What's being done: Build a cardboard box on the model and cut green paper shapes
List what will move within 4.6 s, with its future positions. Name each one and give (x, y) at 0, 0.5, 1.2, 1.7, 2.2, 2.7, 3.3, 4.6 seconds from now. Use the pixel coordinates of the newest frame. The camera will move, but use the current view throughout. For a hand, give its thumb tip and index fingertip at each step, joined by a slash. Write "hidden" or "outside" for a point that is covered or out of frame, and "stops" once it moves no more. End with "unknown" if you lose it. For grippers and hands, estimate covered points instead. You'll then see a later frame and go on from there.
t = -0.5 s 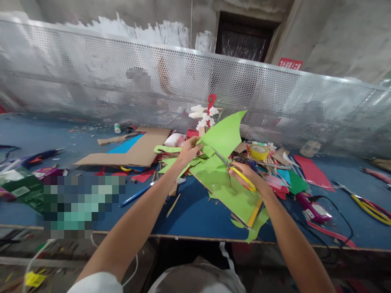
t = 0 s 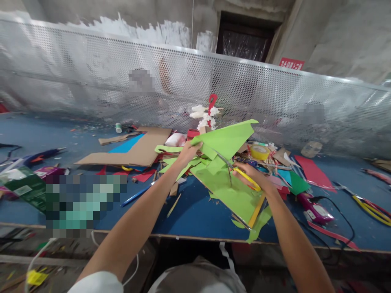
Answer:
light green paper sheet: (224, 141) (221, 132) (220, 136) (219, 137) (221, 136) (221, 136) (222, 138) (226, 137)
left hand: (205, 143)/(204, 143) (208, 147)/(205, 144) (209, 151)/(206, 146) (209, 150)/(206, 146) (210, 151)/(207, 146) (211, 151)/(208, 146) (209, 148)/(205, 147) (211, 151)/(208, 149)

